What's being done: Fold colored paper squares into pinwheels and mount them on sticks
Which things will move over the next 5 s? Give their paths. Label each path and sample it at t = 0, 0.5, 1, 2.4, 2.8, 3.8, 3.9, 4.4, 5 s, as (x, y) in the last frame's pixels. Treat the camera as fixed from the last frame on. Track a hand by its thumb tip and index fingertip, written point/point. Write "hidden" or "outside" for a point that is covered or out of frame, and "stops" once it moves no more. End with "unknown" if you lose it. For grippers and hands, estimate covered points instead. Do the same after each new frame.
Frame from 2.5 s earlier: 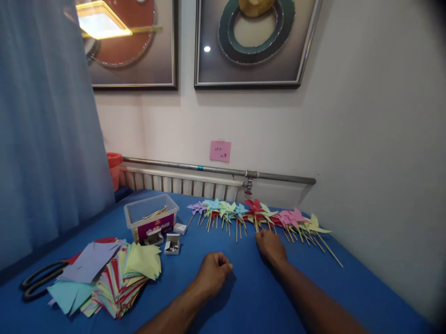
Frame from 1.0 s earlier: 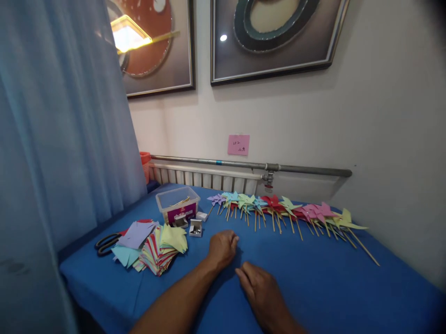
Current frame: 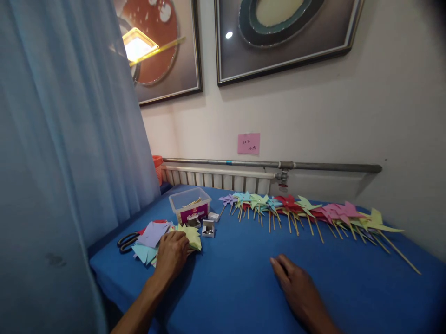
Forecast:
yellow paper square: (191, 236) (194, 223) (261, 236) (266, 251) (266, 252) (266, 250) (266, 250) (263, 250) (265, 254)
left hand: (187, 242)/(188, 246) (184, 224)/(188, 225) (251, 226)/(246, 231) (259, 244)/(257, 245) (258, 247)/(256, 247) (262, 246)/(256, 250) stops
right hand: (270, 257)/(278, 275) (266, 257)/(274, 273) (275, 237)/(264, 239) (265, 242)/(259, 245) (266, 241)/(259, 245) (262, 246)/(259, 245) (262, 246)/(259, 246) (266, 242)/(258, 242) (267, 241)/(264, 242)

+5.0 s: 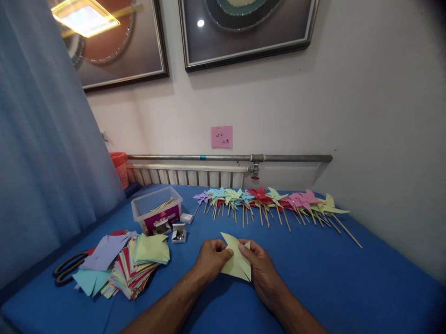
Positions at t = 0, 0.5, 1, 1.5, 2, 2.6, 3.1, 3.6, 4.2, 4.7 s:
right hand: (237, 242)/(236, 242) (241, 239)/(237, 244) (234, 247)/(239, 244) (236, 246)/(237, 244) (234, 247)/(238, 247) (234, 248)/(240, 246) (235, 246)/(242, 246) (235, 247)/(241, 245) (233, 249)/(239, 244) (235, 251)/(238, 244)

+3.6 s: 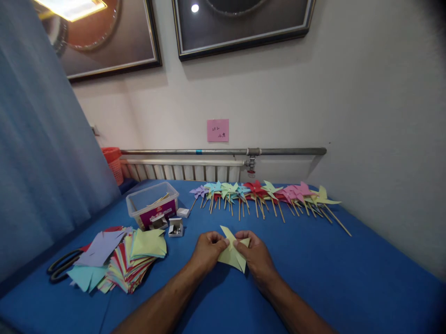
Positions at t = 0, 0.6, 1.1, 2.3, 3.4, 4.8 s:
yellow paper square: (233, 250) (232, 248) (231, 250) (223, 240) (227, 246) (231, 249)
left hand: (231, 238)/(224, 246) (232, 238)/(223, 246) (232, 241)/(226, 242) (222, 235)/(213, 237) (228, 241)/(220, 243) (234, 244)/(224, 246)
right hand: (231, 239)/(237, 236) (229, 241)/(235, 236) (231, 243)/(235, 236) (233, 237)/(229, 232) (226, 240)/(232, 226) (230, 244)/(232, 232)

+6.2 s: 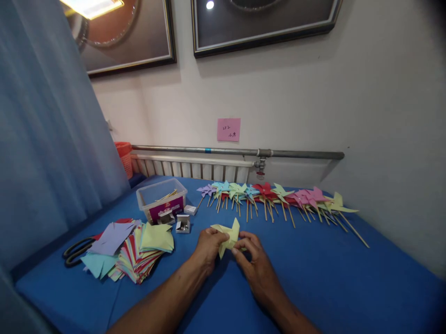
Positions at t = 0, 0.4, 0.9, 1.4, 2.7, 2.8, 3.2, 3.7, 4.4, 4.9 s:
yellow paper square: (229, 238) (231, 238) (234, 239) (234, 239) (237, 244) (238, 245) (239, 245) stops
left hand: (230, 235)/(224, 236) (233, 237)/(226, 237) (236, 240)/(229, 241) (236, 240)/(228, 241) (238, 244)/(232, 245) (238, 244)/(232, 245) (234, 236)/(229, 244) (187, 213)/(189, 216) (184, 226)/(185, 228) (181, 226)/(183, 228)
right hand: (234, 246)/(233, 250) (236, 243)/(238, 251) (237, 243)/(238, 252) (238, 242)/(239, 252) (236, 242)/(236, 238) (236, 242)/(235, 240) (239, 240)/(237, 241) (244, 237)/(241, 239) (242, 240)/(238, 239) (242, 240)/(238, 241)

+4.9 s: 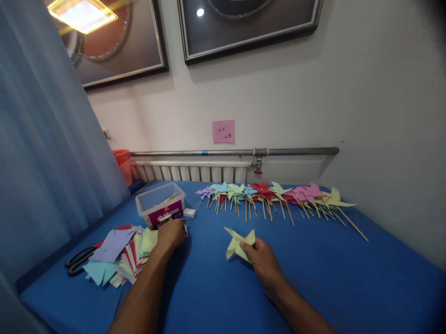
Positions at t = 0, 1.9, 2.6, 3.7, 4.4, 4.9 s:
left hand: (181, 230)/(182, 232) (180, 230)/(179, 231) (179, 230)/(179, 232) (182, 222)/(183, 228) (204, 245)/(208, 248) (215, 250)/(212, 253)

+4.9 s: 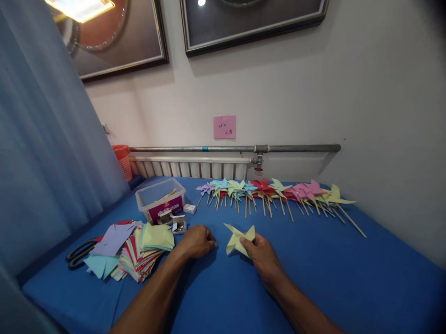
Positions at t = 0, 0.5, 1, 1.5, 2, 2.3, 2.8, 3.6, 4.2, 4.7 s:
small metal thumbtack: (215, 247) (220, 247) (221, 245) (233, 236) (233, 236) (234, 239) hidden hidden hidden hidden
left hand: (215, 245)/(212, 248) (214, 249)/(220, 252) (217, 245)/(220, 248) (234, 238)/(233, 240) (236, 236)/(231, 241) (239, 242)/(233, 246) (238, 238)/(237, 243) (234, 236)/(232, 241) (240, 235)/(231, 231) (236, 237)/(231, 243)

